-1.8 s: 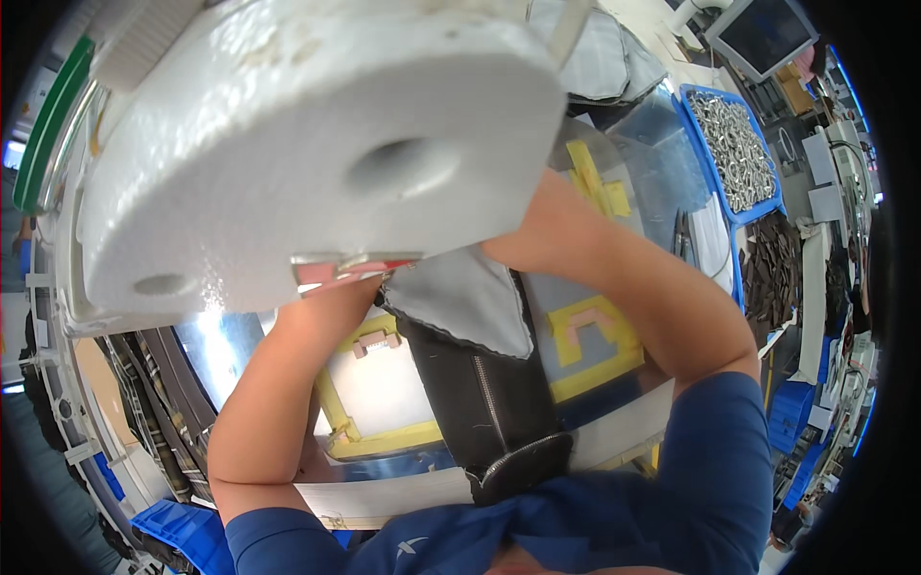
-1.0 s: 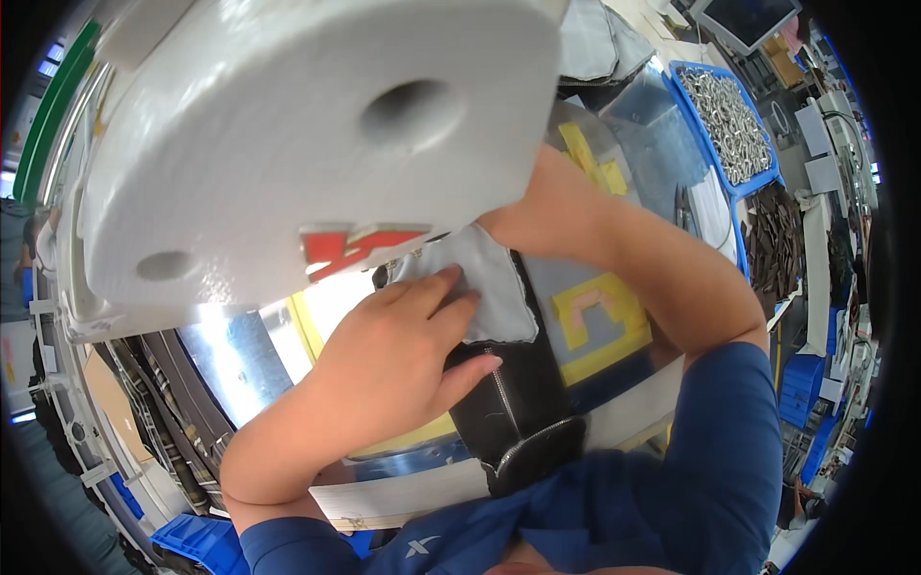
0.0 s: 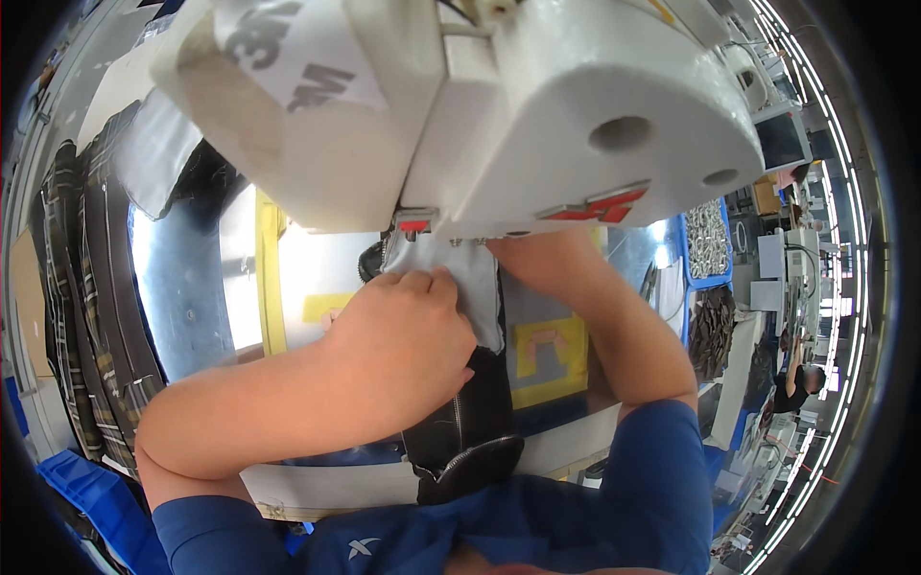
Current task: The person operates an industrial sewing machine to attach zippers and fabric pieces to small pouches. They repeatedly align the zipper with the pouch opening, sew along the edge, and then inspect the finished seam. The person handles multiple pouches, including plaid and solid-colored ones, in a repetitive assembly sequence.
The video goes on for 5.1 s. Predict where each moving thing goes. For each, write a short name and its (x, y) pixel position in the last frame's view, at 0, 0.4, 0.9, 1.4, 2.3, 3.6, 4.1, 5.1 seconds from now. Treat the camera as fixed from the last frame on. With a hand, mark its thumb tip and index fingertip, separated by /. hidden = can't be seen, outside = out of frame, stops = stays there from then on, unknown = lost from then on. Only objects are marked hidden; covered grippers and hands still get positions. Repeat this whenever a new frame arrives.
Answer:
dark zipper panel with plaid ends: (122, 280) (122, 280) (122, 280) (122, 280) (122, 280) (122, 280) (118, 308) (533, 469)
left hand: (452, 381)/(425, 334) (451, 384)/(424, 334) (455, 389)/(441, 328) (470, 400)/(483, 333) (438, 506)/(465, 489) (507, 455)/(531, 433) (158, 350)/(132, 352) (590, 420)/(544, 369)
right hand: (484, 227)/(473, 206) (480, 233)/(473, 208) (491, 223)/(482, 198) (504, 210)/(492, 188) (505, 341)/(520, 318) (731, 371)/(738, 366) (648, 337)/(652, 329) (556, 404)/(567, 329)

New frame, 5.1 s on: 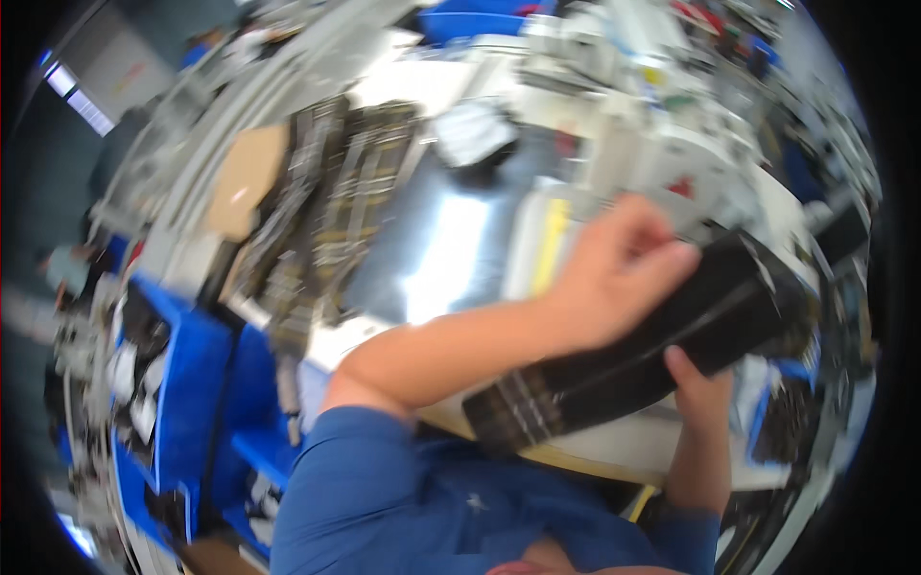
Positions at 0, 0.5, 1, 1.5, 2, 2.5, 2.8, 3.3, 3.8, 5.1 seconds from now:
dark zipper panel with plaid ends: (648, 352) (642, 333) (669, 336) (659, 346) (653, 344) (648, 349) (652, 347) (660, 336) stops
left hand: (680, 268)/(662, 257) (640, 314)/(649, 285) (634, 375)/(646, 352) (620, 370)/(639, 346) (607, 359)/(635, 357) (592, 369)/(618, 374) (608, 361)/(617, 368) (606, 347)/(629, 352) (611, 366)/(618, 384) (613, 338)/(627, 313)
right hand: (664, 350)/(677, 306) (668, 294)/(666, 266) (674, 328)/(666, 287) (662, 331)/(648, 299) (636, 342)/(646, 289) (640, 342)/(642, 304) (644, 327)/(648, 285) (659, 351)/(673, 307) (656, 369)/(658, 351) (657, 367)/(665, 352)

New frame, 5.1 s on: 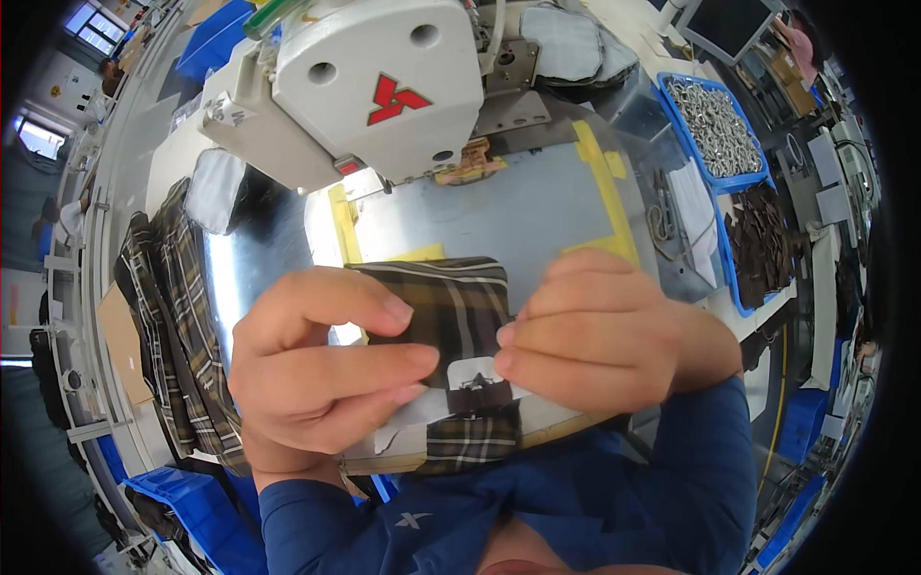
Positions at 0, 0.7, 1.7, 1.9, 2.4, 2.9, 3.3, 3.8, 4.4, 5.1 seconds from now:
dark zipper panel with plaid ends: (468, 374) (473, 378) (483, 390) (484, 356) (506, 306) (506, 296) (506, 293) (508, 293) (515, 298) (499, 300)
left hand: (424, 378)/(412, 353) (451, 364)/(450, 372) (467, 363)/(474, 348) (467, 275)/(456, 257) (508, 294)/(480, 213) (506, 309)/(478, 205) (503, 315)/(478, 210) (505, 316)/(479, 212) (493, 305)/(470, 208) (481, 290)/(466, 209)
right hand: (522, 368)/(517, 353) (528, 382)/(514, 365) (511, 364)/(507, 348) (485, 271)/(487, 251) (487, 191)/(501, 174) (502, 229)/(499, 192) (493, 253)/(487, 212) (495, 254)/(491, 212) (512, 253)/(512, 213) (734, 253)/(735, 229)

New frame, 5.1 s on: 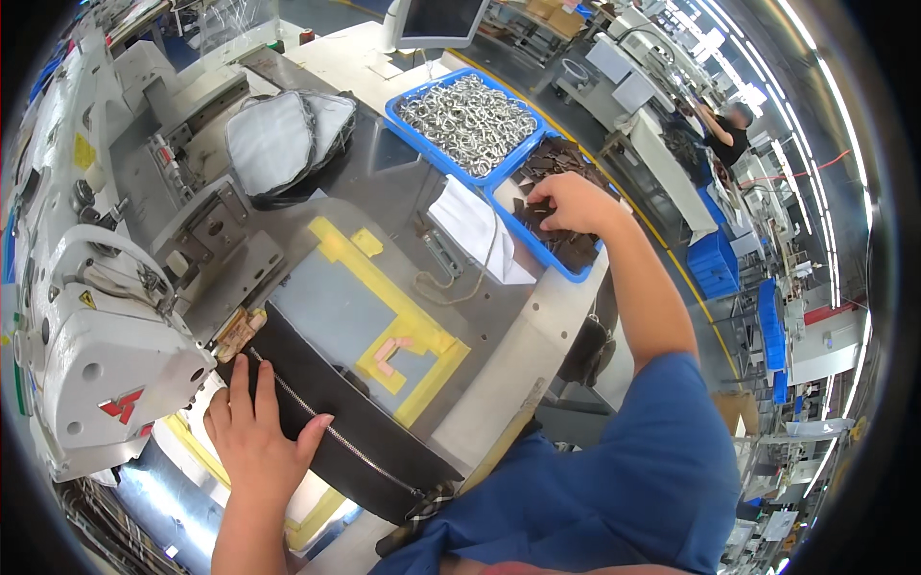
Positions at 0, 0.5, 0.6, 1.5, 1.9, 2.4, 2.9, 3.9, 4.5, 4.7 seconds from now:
dark zipper panel with plaid ends: (338, 424) (343, 424) (339, 423) (343, 424) (342, 423) (341, 424) (340, 428) (318, 444) (317, 446) (324, 450)
small brown leather tab: (535, 206) (395, 211) (296, 307) (268, 354) (266, 355) (267, 353) (262, 350) (246, 368) stops
left hand: (320, 422)/(261, 366) (353, 432)/(284, 370) (355, 431)/(285, 370) (366, 449)/(306, 383) (366, 444)/(307, 383) (328, 423)/(268, 371) (325, 425)/(263, 371) (312, 425)/(253, 390) (310, 432)/(252, 391) (308, 434)/(250, 383)
right hand: (543, 223)/(533, 200) (420, 209)/(408, 198) (319, 296)/(304, 287) (294, 360)/(274, 354) (289, 360)/(271, 353) (298, 364)/(285, 353) (302, 375)/(281, 353) (278, 383)/(256, 359) (281, 392)/(258, 364) (282, 394)/(263, 369)

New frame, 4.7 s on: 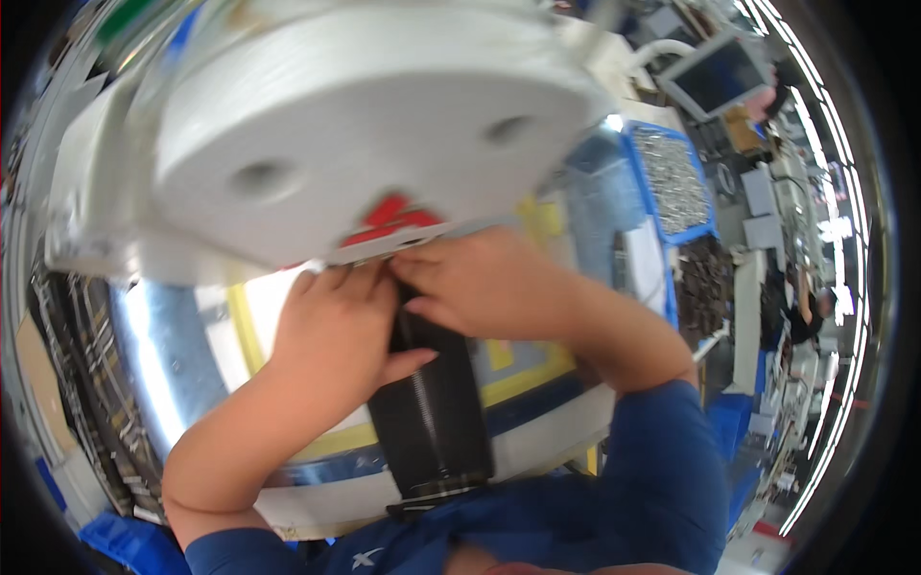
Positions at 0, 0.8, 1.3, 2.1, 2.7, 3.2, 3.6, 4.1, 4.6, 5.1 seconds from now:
dark zipper panel with plaid ends: (424, 385) (457, 366) (456, 371) (456, 371) (453, 368) (455, 369) (444, 373) (417, 376) (419, 379) (424, 385)
silver metal D-ring: hidden (658, 166) (441, 272) (432, 251) (426, 257) (425, 254) (418, 254) (397, 257) hidden hidden
left hand: (413, 360)/(388, 277) (438, 350)/(423, 282) (442, 357)/(435, 288) (442, 360)/(427, 278) (434, 363)/(426, 272) (425, 355)/(422, 272) (424, 350)/(410, 269) (411, 344)/(383, 266) (417, 338)/(382, 268) (423, 366)/(385, 262)
right hand: (419, 307)/(410, 271) (658, 169)/(659, 166) (462, 265)/(450, 258) (442, 246)/(443, 240) (463, 284)/(439, 247) (457, 272)/(444, 252) (447, 268)/(431, 250) (425, 276)/(419, 262) (429, 287)/(419, 262) (407, 332)/(409, 256)

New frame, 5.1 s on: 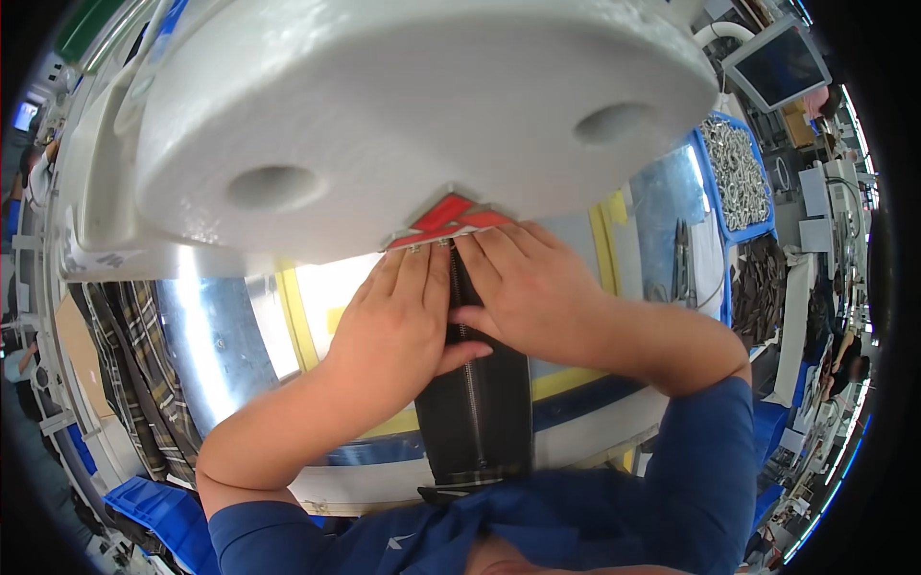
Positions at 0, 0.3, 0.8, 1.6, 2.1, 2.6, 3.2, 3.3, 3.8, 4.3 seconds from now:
dark zipper panel with plaid ends: (473, 374) (473, 368) (481, 368) (478, 369) (476, 370) (469, 366) (485, 428) stops
gray-lined rounded pouch end piece: hidden hidden hidden hidden (152, 230) (152, 252) (481, 364) (485, 352) stops
left hand: (475, 353)/(441, 244) (480, 382)/(435, 248) (487, 374)/(435, 238) (480, 356)/(437, 242) (476, 351)/(426, 234) (201, 290)/(188, 292) (432, 312)/(418, 282) (425, 298)/(425, 278) (427, 291)/(421, 276) (434, 297)/(429, 277)
right hand: (461, 318)/(467, 239) (461, 329)/(467, 240) (462, 324)/(468, 233) (462, 326)/(467, 234) (467, 321)/(473, 226) (450, 326)/(456, 233) (489, 314)/(490, 286) (493, 297)/(499, 276) (471, 289)/(476, 274) (472, 295)/(476, 280)

